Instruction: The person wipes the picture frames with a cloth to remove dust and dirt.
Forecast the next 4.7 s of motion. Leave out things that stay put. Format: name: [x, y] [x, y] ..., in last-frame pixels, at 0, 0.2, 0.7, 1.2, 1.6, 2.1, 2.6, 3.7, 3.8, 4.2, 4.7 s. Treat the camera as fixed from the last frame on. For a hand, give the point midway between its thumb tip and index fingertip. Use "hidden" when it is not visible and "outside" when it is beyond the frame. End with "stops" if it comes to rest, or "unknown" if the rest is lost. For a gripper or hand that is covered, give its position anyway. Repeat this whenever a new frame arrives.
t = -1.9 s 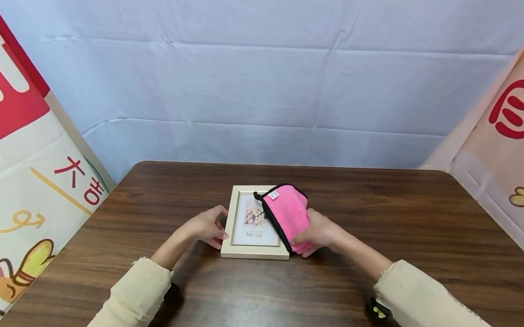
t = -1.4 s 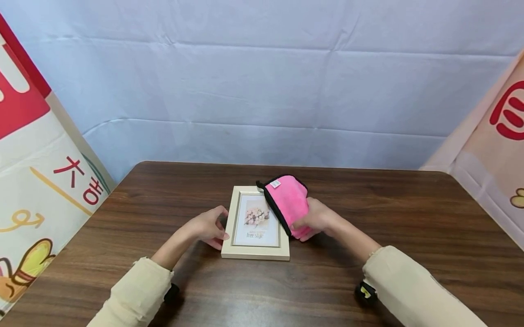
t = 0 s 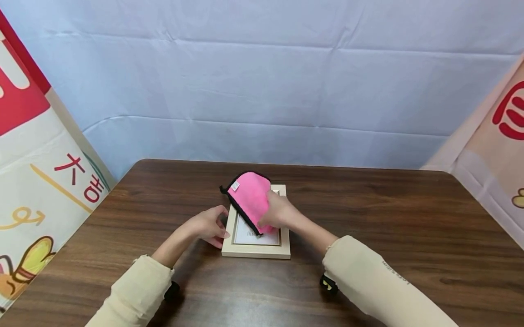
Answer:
pink cloth with black trim: [253, 201] [251, 202] [264, 196] [273, 192] [271, 192] [252, 196] [246, 203] [272, 190] [266, 191] [247, 205] [253, 196]
right hand: [269, 211] [268, 215] [282, 206] [291, 204] [286, 205] [268, 210] [265, 213] [286, 203] [281, 205] [265, 214] [270, 207]

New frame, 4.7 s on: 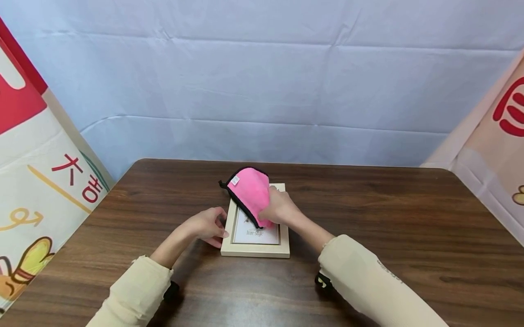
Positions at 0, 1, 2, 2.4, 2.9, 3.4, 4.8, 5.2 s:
pink cloth with black trim: [252, 195] [276, 187] [262, 191] [276, 187] [273, 189] [255, 195] [274, 195] [271, 209]
right hand: [270, 206] [287, 199] [274, 204] [289, 200] [283, 201] [266, 208] [289, 208] [288, 221]

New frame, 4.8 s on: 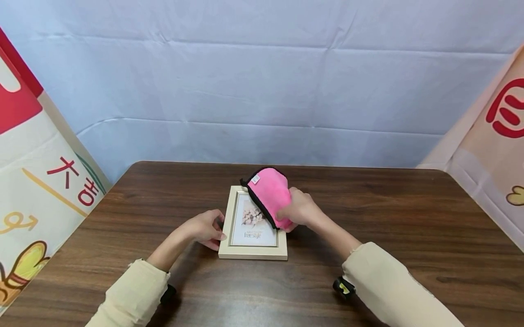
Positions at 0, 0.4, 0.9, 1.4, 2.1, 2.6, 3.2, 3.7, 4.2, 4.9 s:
pink cloth with black trim: [272, 197] [268, 210] [266, 218] [267, 201] [261, 216] [261, 211] [260, 212] [259, 220] [259, 209] [280, 202]
right hand: [287, 210] [286, 222] [282, 230] [280, 214] [276, 231] [277, 223] [275, 224] [273, 232] [275, 221] [294, 214]

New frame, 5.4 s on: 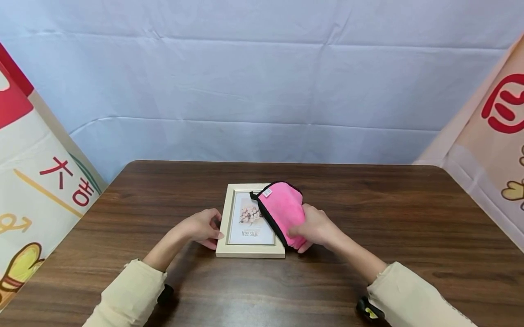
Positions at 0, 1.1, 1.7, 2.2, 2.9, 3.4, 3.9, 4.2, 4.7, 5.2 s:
pink cloth with black trim: [284, 213] [275, 194] [248, 212] [255, 206] [269, 197] [292, 187] [306, 195] [305, 199] stops
right hand: [297, 226] [287, 204] [264, 225] [273, 219] [285, 208] [306, 199] [318, 205] [315, 211] [313, 210] [323, 202]

